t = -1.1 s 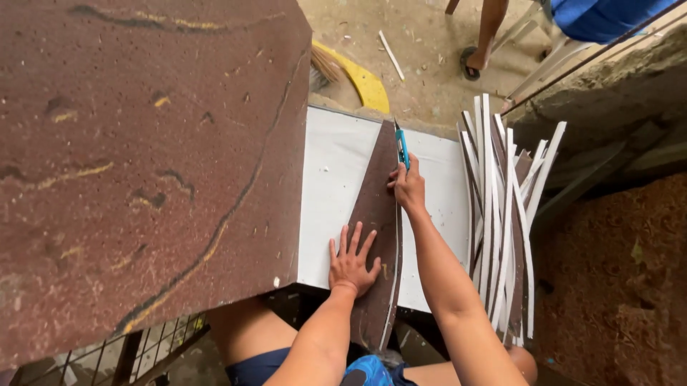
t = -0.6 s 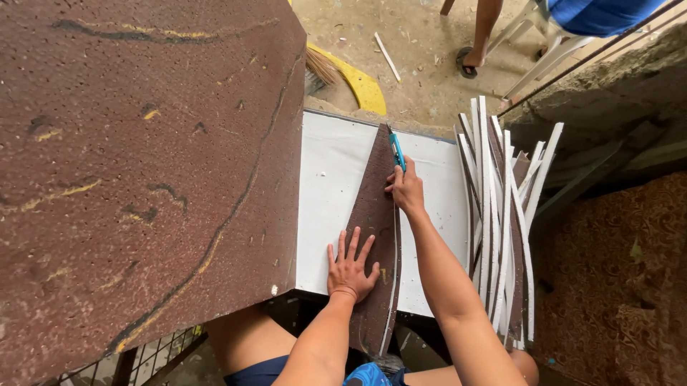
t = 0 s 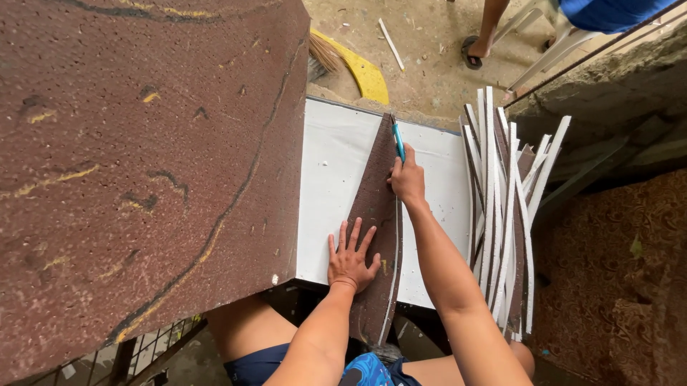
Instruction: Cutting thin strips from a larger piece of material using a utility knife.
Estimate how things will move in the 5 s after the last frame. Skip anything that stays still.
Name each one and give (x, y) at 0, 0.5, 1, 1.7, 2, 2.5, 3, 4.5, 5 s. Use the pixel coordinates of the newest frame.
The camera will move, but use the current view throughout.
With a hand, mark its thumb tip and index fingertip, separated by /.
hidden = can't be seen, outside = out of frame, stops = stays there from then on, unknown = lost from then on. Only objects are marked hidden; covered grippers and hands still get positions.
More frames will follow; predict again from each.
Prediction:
teal utility knife: (399, 143) (399, 143) (399, 141) (399, 152) (404, 220) (425, 277) (448, 265) (490, 266) (432, 263)
tapered brown foam board: (380, 223) (379, 222) (379, 220) (380, 222) (378, 222) (379, 236) (392, 244) (387, 229) (381, 247)
thin brown and white foam strip: hidden hidden hidden hidden (400, 199) (400, 199) (423, 250) hidden hidden
left hand: (377, 257)/(375, 227) (377, 256)/(375, 226) (377, 256)/(375, 226) (378, 255)/(375, 226) (378, 258)/(375, 229) (375, 259)/(364, 226) (369, 233)/(356, 213) (365, 221)/(360, 207) (358, 239)/(354, 225)
right hand: (397, 159)/(401, 145) (399, 161)/(403, 146) (398, 158)/(402, 144) (399, 168)/(403, 164) (400, 236)/(404, 231) (409, 289)/(417, 299) (417, 278)/(429, 280) (470, 278)/(469, 285) (406, 280)/(413, 278)

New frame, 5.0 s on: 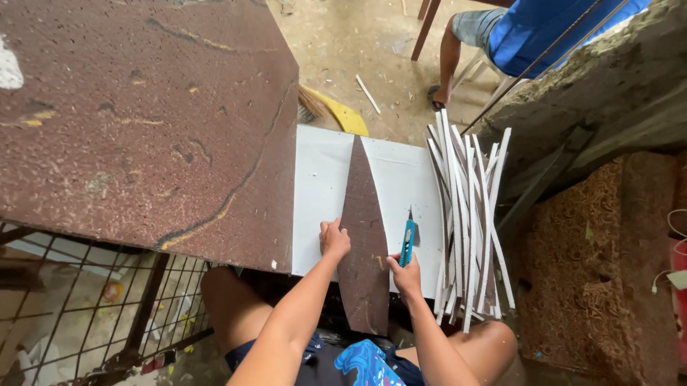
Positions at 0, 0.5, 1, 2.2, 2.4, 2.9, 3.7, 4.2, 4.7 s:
teal utility knife: (408, 241) (406, 240) (407, 238) (406, 233) (406, 233) (407, 221) (371, 152) stops
tapered brown foam board: (364, 234) (363, 236) (364, 238) (367, 232) (366, 234) (367, 224) stops
left hand: (344, 230)/(340, 220) (344, 229)/(341, 220) (358, 233)/(350, 214) (360, 237)/(354, 217) (361, 236)/(353, 212) (365, 233)/(359, 210) stops
right hand: (387, 258)/(393, 257) (389, 256)/(398, 257) (393, 252)/(394, 256) (401, 247)/(392, 255) (400, 248)/(393, 256) (401, 234)/(396, 240) (372, 168)/(374, 156) (370, 170)/(374, 157) (369, 174)/(376, 159)

